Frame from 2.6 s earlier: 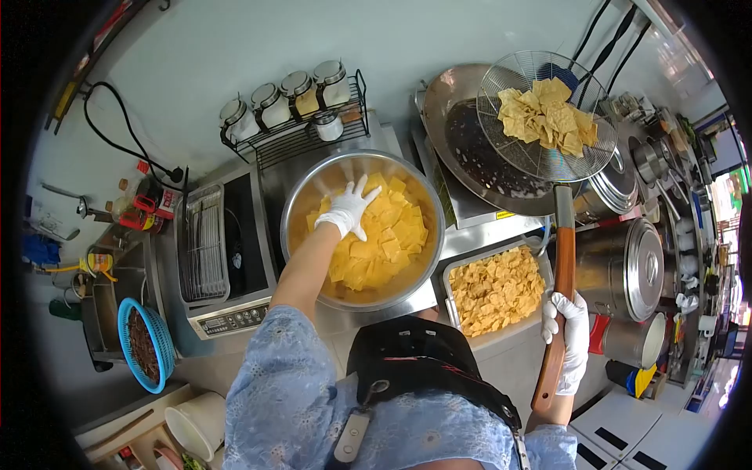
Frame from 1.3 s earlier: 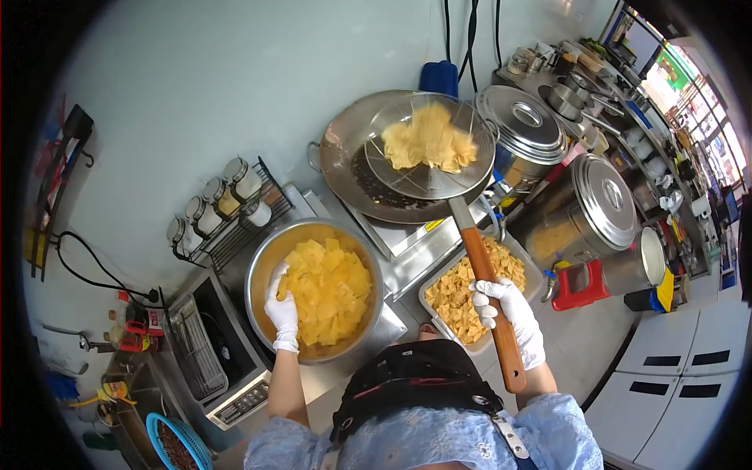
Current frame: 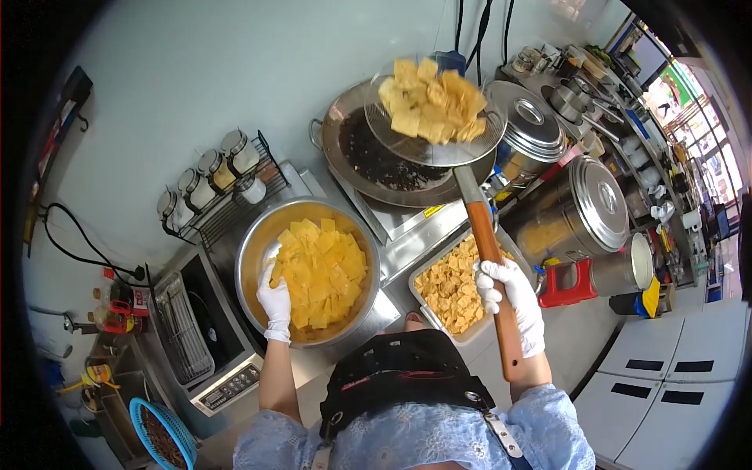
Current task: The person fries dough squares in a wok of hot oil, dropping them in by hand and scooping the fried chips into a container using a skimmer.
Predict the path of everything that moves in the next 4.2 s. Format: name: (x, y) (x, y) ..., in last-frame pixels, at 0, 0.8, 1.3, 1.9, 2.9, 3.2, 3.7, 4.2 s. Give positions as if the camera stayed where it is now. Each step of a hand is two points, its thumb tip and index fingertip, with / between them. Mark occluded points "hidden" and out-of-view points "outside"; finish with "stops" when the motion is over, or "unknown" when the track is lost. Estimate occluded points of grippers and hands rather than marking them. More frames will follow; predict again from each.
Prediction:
wire skimmer with wooden handle: (466, 183) (462, 181) (465, 179) (468, 202) (520, 299) (535, 304) (575, 285) (527, 186)
batch of yellow dough squares: (432, 105) (407, 119) (412, 92) (429, 139) hidden hidden hidden hidden
batch of yellow dough squares: (282, 273) (273, 273) (278, 269) (291, 270) (311, 250) (326, 245) (445, 127) (395, 123)
left hand: (281, 278)/(273, 262) (278, 278)/(271, 263) (280, 274)/(273, 259) (280, 274)/(273, 258) (266, 261)/(260, 246) (269, 255)/(262, 239) (407, 125)/(403, 113) (355, 125)/(355, 122)
right hand: (487, 264)/(480, 267) (506, 253)/(493, 256) (496, 266)/(487, 268) (500, 271)/(488, 275) (509, 338)/(512, 338) (520, 343)/(521, 343) (557, 343)/(556, 341) (550, 265)/(540, 266)

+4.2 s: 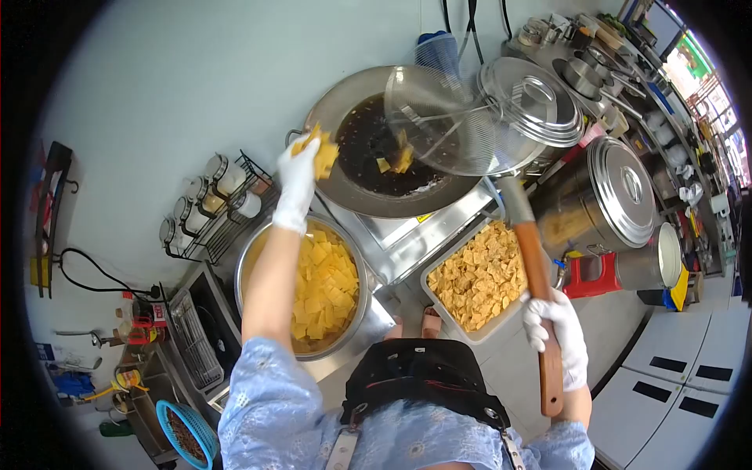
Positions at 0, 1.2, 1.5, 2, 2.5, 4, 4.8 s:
wire skimmer with wooden handle: (513, 197) (425, 172) (476, 128) (461, 148) (474, 122) (383, 196) (472, 178)
batch of yellow dough squares: (318, 153) (321, 182) (321, 182) (321, 182) (321, 182) (285, 180) (371, 146)
left hand: (318, 139)/(319, 135) (283, 304)/(281, 300) (285, 304)/(282, 300) (285, 304)/(282, 300) (281, 304)/(278, 300) (272, 318)/(268, 313) (283, 311)/(281, 307)
right hand: (536, 301)/(527, 298) (463, 247)/(462, 248) (515, 212)/(521, 201) (500, 250)/(509, 249) (513, 207)/(521, 199) (418, 244)/(410, 252) (504, 253)/(508, 262)

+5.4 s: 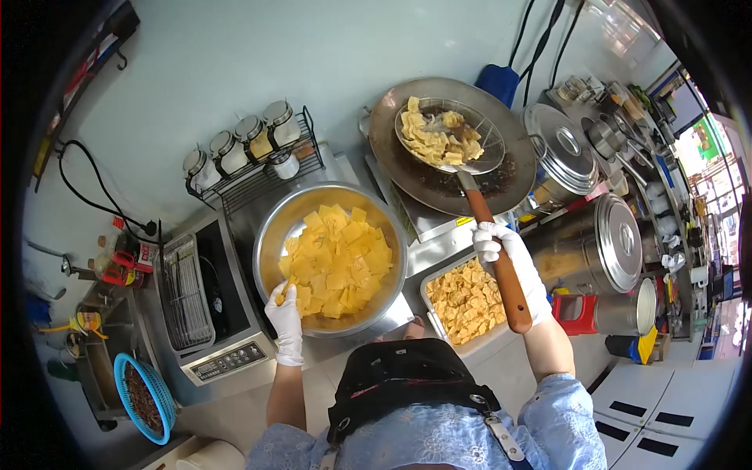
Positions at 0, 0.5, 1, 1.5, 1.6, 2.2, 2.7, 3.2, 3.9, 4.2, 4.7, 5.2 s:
wire skimmer with wooden handle: (466, 182) (493, 199) (514, 202) (505, 208) (516, 196) (507, 208) (505, 211) (537, 184) (548, 182) (541, 190) (526, 200) (529, 189)
batch of yellow dough squares: (438, 137) (499, 140) (523, 152) (511, 147) (521, 111) (520, 110) (513, 129) (515, 102) (500, 99) (490, 111) (479, 126) (514, 114)
left hand: (292, 287)/(290, 282) (308, 272)/(304, 267) (313, 276)/(309, 271) (320, 272)/(315, 268) (316, 271)/(312, 267) (318, 266)/(314, 262) unknown
right hand: (483, 223)/(479, 228) (509, 259)/(501, 266) (516, 264)/(510, 271) (513, 280)/(505, 284) (515, 282)/(507, 285) (514, 283)/(506, 288) (516, 282)/(506, 288) (541, 276)/(533, 276) (565, 285)/(552, 280) (560, 288)/(549, 285) (546, 289)/(534, 289) (546, 280)/(535, 281)

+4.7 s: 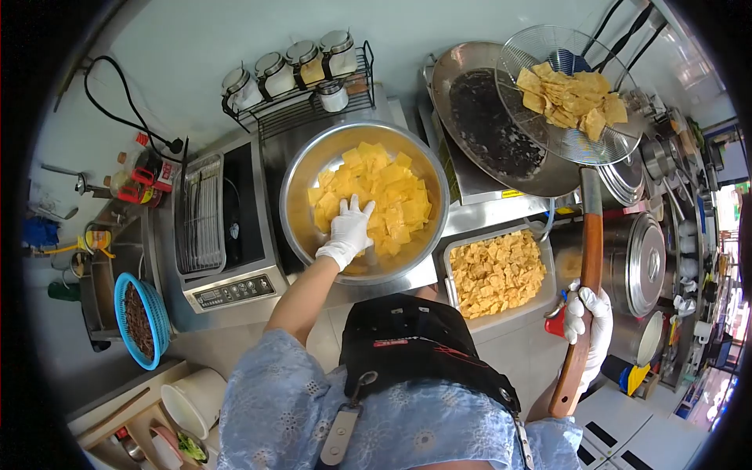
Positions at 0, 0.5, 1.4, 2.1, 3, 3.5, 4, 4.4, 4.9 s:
wire skimmer with wooden handle: (591, 190) (597, 180) (584, 217) (601, 201) (642, 176) (583, 214) (578, 212) (593, 226) (589, 337)
batch of yellow dough squares: (571, 98) (568, 88) (566, 118) (570, 102) (603, 55) (546, 132) (541, 123) (561, 123) (607, 273)
batch of yellow dough squares: hidden (353, 203) (347, 204) (352, 203) (338, 205) (335, 208) (326, 200) (321, 190) (445, 112)
left hand: (369, 244)/(371, 202) (358, 220)/(366, 206) (367, 230)/(362, 202) (365, 229)/(362, 205) (332, 213)/(337, 203) (328, 215)/(334, 205) (323, 211)/(327, 196) (321, 196)/(326, 180) (465, 111)/(474, 99)
right hand: (589, 289)/(576, 284) (592, 279)/(581, 277) (571, 294)/(560, 293) (588, 290)/(576, 287) (621, 291)/(609, 285) (588, 291)/(576, 291) (579, 288)/(565, 285) (587, 311)/(576, 306) (557, 389)/(555, 389)

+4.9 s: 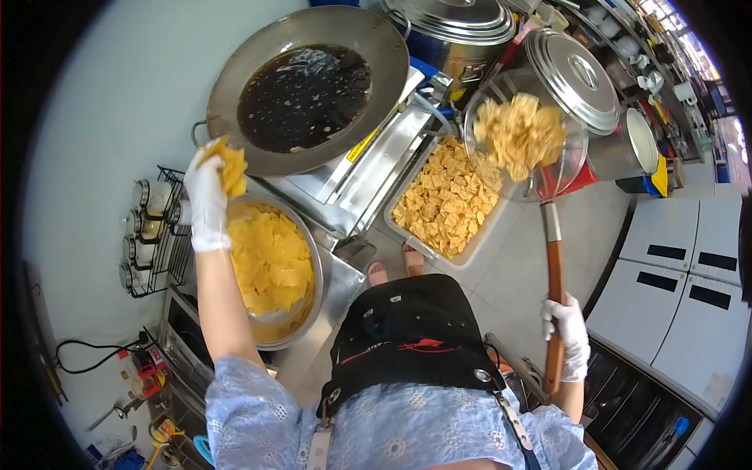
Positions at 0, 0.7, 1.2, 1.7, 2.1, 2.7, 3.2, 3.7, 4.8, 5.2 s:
wire skimmer with wooden handle: (550, 219) (491, 231) (527, 220) (305, 131) (300, 137) (370, 42) (385, 45) (261, 171) (327, 155) (342, 142)
batch of yellow dough squares: (518, 134) (450, 181) hidden hidden hidden hidden hidden hidden hidden hidden
batch of yellow dough squares: (227, 166) (292, 88) (292, 88) (292, 88) (260, 102) (207, 143) (207, 143) (190, 167) (230, 111) (225, 65)
left hand: (219, 164)/(223, 141) (226, 178)/(199, 164) (275, 258)/(236, 246) (280, 268)/(240, 258) (267, 287)/(231, 284) (272, 276)/(240, 271) (278, 280)/(252, 276) (268, 305)/(245, 303) stops
right hand: (549, 302)/(548, 302) (500, 289)/(502, 289) (526, 296)/(523, 299) (374, 179)/(368, 195) (363, 180)/(360, 192) (444, 114)/(456, 102) (462, 121)/(472, 112) (286, 233)/(288, 240) (394, 217)/(387, 232) (406, 226)/(401, 236)

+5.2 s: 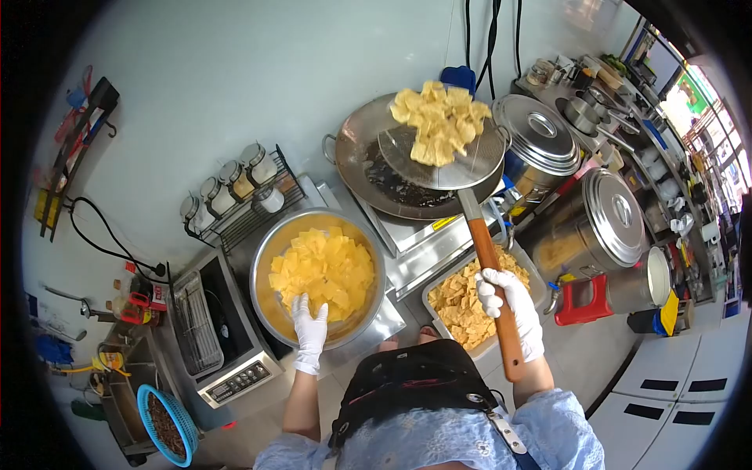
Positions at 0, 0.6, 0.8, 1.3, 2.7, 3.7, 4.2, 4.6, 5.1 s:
wire skimmer with wooden handle: (469, 204) (468, 203) (475, 186) (455, 199) (462, 211) (482, 192) (481, 188) (494, 151) (477, 197)
batch of yellow dough squares: (439, 120) (435, 147) (422, 117) (400, 141) (431, 129) (438, 117) (429, 121) (429, 82) (418, 136)
left hand: (325, 307)/(303, 295) (326, 301)/(303, 288) (323, 306)/(292, 292) (369, 273)/(335, 242) (301, 280)/(300, 268) (306, 289)/(303, 277) stops
right hand: (488, 272)/(480, 279) (488, 265)/(479, 272) (501, 267)/(493, 269) (487, 276)/(477, 279) (477, 280)/(471, 286) (495, 282)/(488, 285) (496, 276)/(489, 280) (519, 253)/(512, 254) (504, 273)/(493, 278)

